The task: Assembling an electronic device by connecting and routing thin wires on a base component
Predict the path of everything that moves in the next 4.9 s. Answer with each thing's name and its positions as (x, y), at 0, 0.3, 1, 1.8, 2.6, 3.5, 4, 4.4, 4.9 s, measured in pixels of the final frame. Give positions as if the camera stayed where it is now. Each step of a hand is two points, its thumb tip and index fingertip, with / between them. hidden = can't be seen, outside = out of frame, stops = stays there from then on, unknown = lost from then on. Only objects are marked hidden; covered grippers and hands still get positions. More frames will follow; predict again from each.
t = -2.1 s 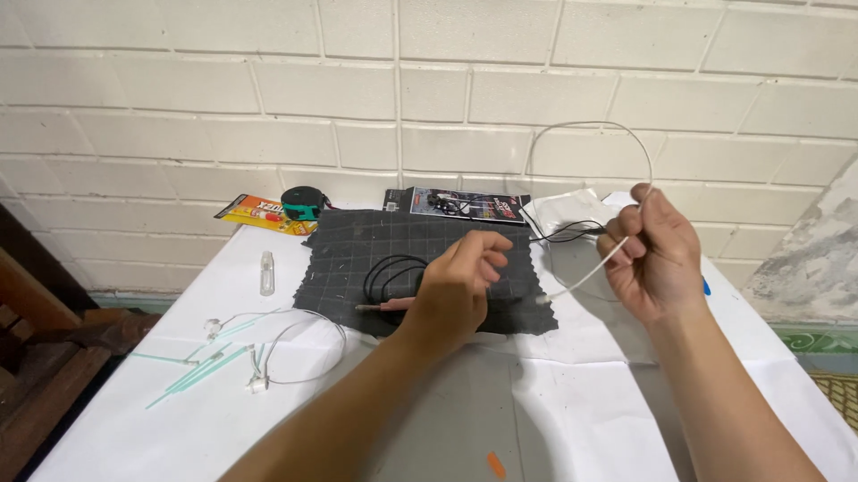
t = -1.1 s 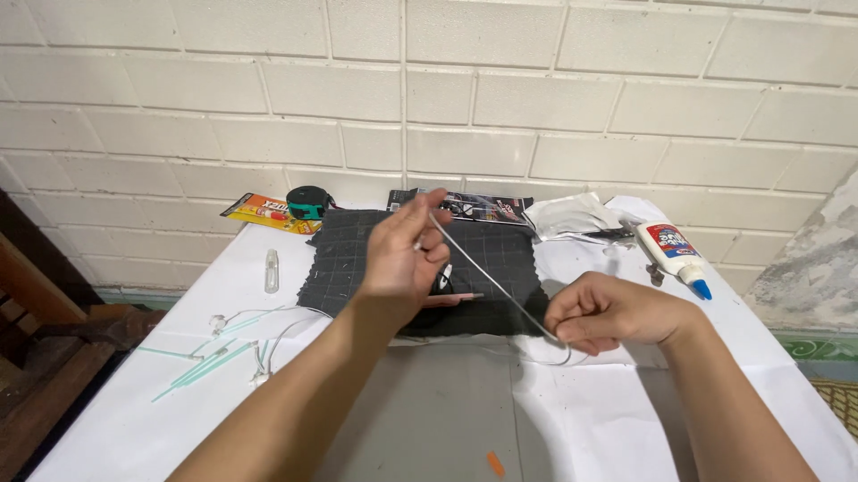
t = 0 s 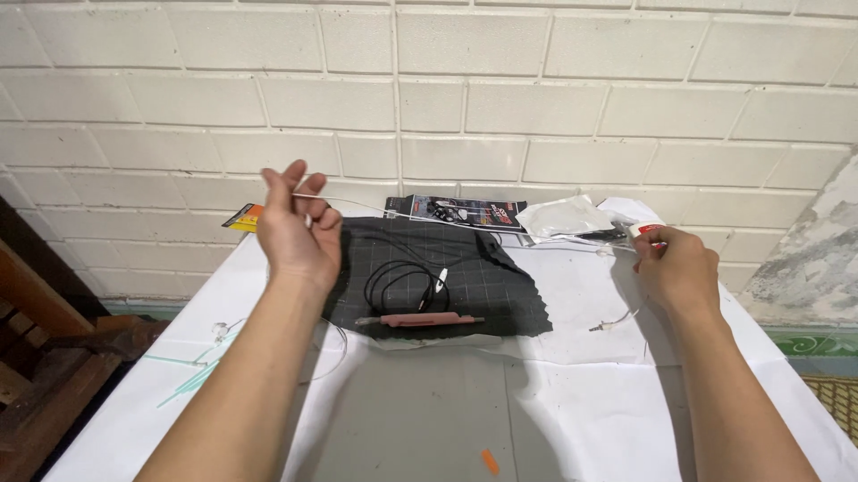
white earphone cable: (463, 225) (500, 228) (461, 252) stops
thin white earbud wire: (335, 351) (335, 351) (335, 351) (265, 371) (468, 280) (492, 280) (504, 238) (495, 253) (498, 261)
left hand: (267, 168)/(301, 165) (325, 99)/(359, 120) (356, 149)/(322, 188) (257, 347)/(279, 325) (404, 217)/(404, 219) (486, 253)/(484, 254) (414, 239)/(413, 251) (392, 249)/(389, 255) (397, 256)/(398, 264)
right hand: (644, 243)/(638, 243) (683, 222)/(676, 219) (560, 253)/(549, 242) (480, 289)/(479, 277) (436, 332)/(433, 254) (501, 294)/(478, 293) (583, 223)/(568, 247) (552, 265)/(559, 249) (554, 267)/(565, 247)

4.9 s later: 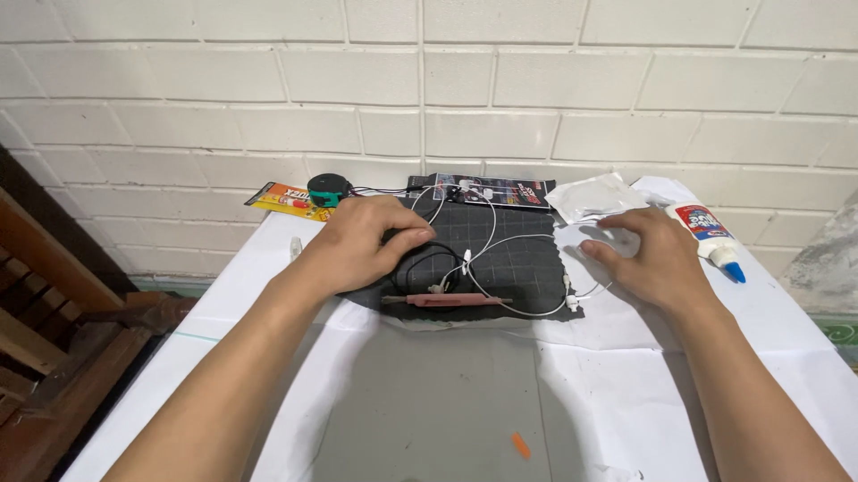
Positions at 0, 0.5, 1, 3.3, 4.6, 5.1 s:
thin white earbud wire: (530, 238) (504, 242) (579, 264) stops
left hand: (429, 232)/(429, 240) (426, 228)/(436, 220) (364, 276)/(347, 282) (519, 392)/(524, 386) (473, 320)/(462, 305) (554, 373)/(553, 372)
right hand: (589, 244)/(600, 224) (514, 266)/(524, 241) (472, 296)/(454, 273) (741, 172)/(734, 174) (528, 268)/(522, 262) (509, 307)/(483, 305)

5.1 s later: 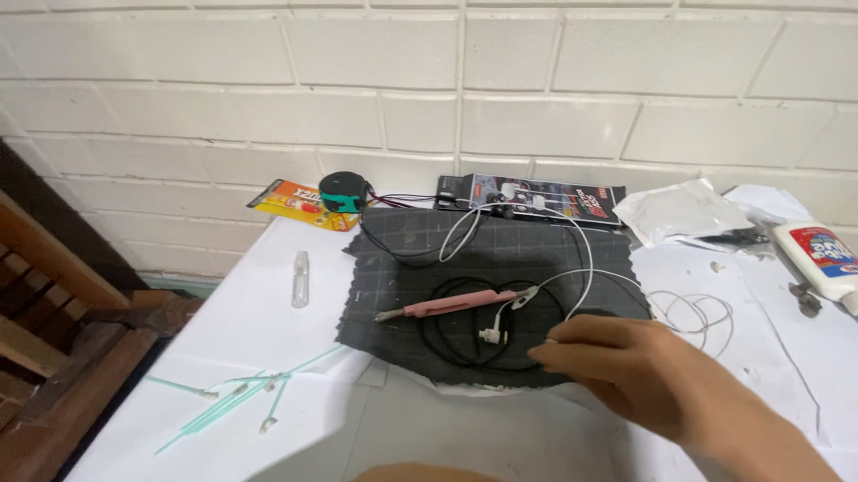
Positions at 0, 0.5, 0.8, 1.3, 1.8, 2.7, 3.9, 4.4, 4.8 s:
thin white earbud wire: (670, 305) (670, 305) (670, 305) (670, 305) (670, 305) (662, 313) (644, 281) stops
dark checked cloth: (493, 295) (483, 295) (475, 281) (500, 270) (501, 287) (514, 325) stops
white plastic casing cover: hidden hidden hidden hidden hidden hidden (669, 244) (619, 271) (604, 300)
right hand: (568, 362)/(535, 357) (613, 390)/(566, 343) (598, 308)/(582, 281) (666, 247)/(679, 230) (702, 247)/(700, 240) (724, 236)/(737, 215) (680, 249)/(686, 241) (632, 279)/(631, 261) (622, 317)/(612, 286)

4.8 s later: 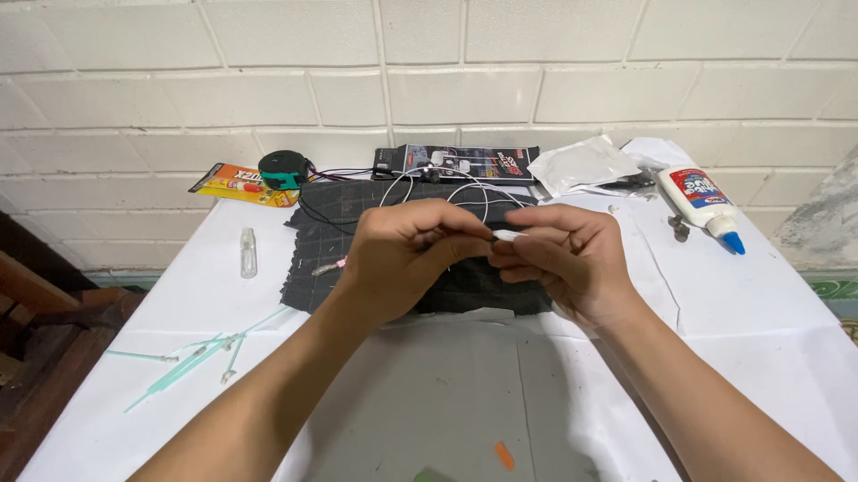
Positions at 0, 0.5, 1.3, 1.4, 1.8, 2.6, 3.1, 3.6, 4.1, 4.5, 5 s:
coiled black cable: (418, 261) (418, 261) (418, 261) (418, 261) (418, 261) (438, 236) (448, 232) (446, 236) (421, 278) stops
white plastic casing cover: (508, 236) (509, 242) (509, 242) (509, 242) (536, 216) (515, 226) (502, 244) (488, 264) stops
white slotted plastic casing: (447, 250) (447, 250) (447, 250) (447, 250) (447, 250) hidden hidden (486, 230) (485, 229) (496, 226) (494, 231)
left hand: (487, 236)/(489, 227) (488, 248)/(492, 229) (497, 262)/(501, 240) (495, 259)/(500, 239) (444, 200)/(440, 180) (443, 264)/(442, 254) (426, 250)/(426, 241) (435, 245)/(430, 241) (466, 239)/(466, 216) (465, 237)/(460, 215) (464, 242)/(476, 223)
right hand: (522, 247)/(514, 223) (526, 249)/(516, 228) (516, 256)/(510, 232) (517, 256)/(510, 232) (543, 223)/(539, 216) (524, 238)/(517, 194) (468, 263)/(458, 259) (495, 238)/(486, 237) (503, 234)/(496, 231) (514, 231)/(509, 224) (509, 234)/(507, 229)

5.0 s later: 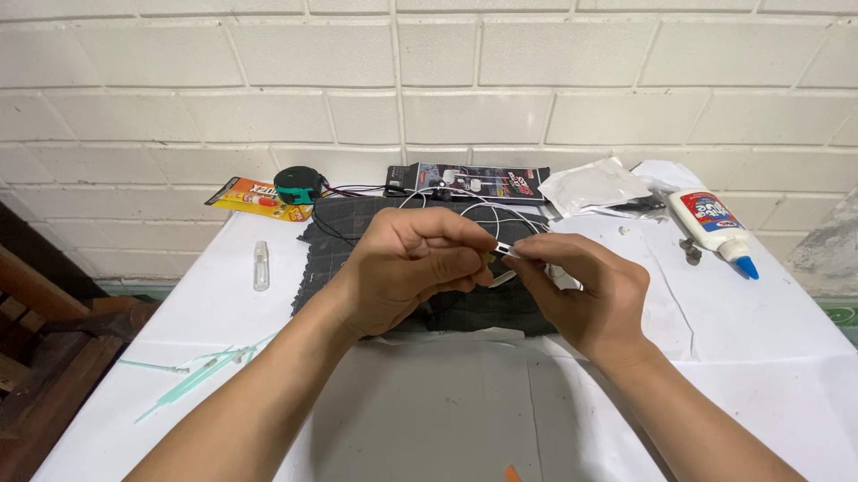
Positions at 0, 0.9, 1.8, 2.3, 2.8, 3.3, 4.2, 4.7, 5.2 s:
white slotted plastic casing: (507, 249) (496, 252) (490, 271) (488, 271) (501, 260) (500, 264) (505, 264) (508, 259) (499, 275)
left hand: (476, 259)/(488, 240) (475, 246)/(467, 236) (481, 257)/(493, 262) (465, 267)/(481, 245) (481, 258)/(488, 243) (484, 264)/(493, 246) (490, 269)/(502, 265) (478, 259)/(493, 262) (485, 273)/(498, 269)
right hand: (520, 252)/(519, 247) (515, 259)/(508, 257) (506, 272)/(502, 257) (497, 277)/(504, 234) (499, 271)/(517, 216) (505, 272)/(511, 224) (512, 271)/(516, 229) (519, 265)/(514, 234) (514, 267)/(515, 243)

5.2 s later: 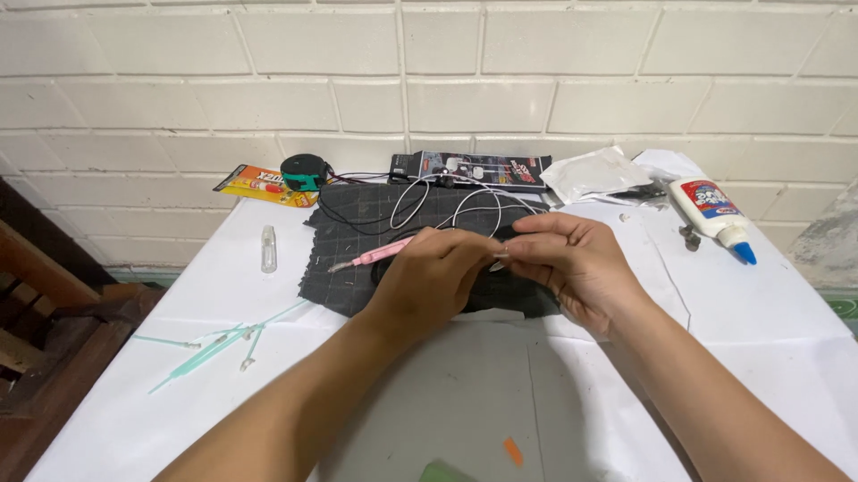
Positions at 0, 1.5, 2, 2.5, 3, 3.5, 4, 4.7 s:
white slotted plastic casing: (501, 254) (506, 234) (505, 237) hidden hidden hidden hidden (508, 231)
left hand: (488, 254)/(500, 251) (490, 240)/(499, 232) (500, 250)/(499, 233) (497, 250)/(495, 236) (494, 253)/(494, 240) (493, 248)/(498, 237) (411, 190)/(429, 183) (490, 249)/(506, 230)
right hand: (517, 251)/(517, 228) (514, 242)/(515, 222) (507, 247)/(515, 228) (497, 252)/(504, 238) (497, 260)/(492, 244) (511, 247)/(499, 248) (573, 197)/(575, 195) (525, 226)/(522, 231)

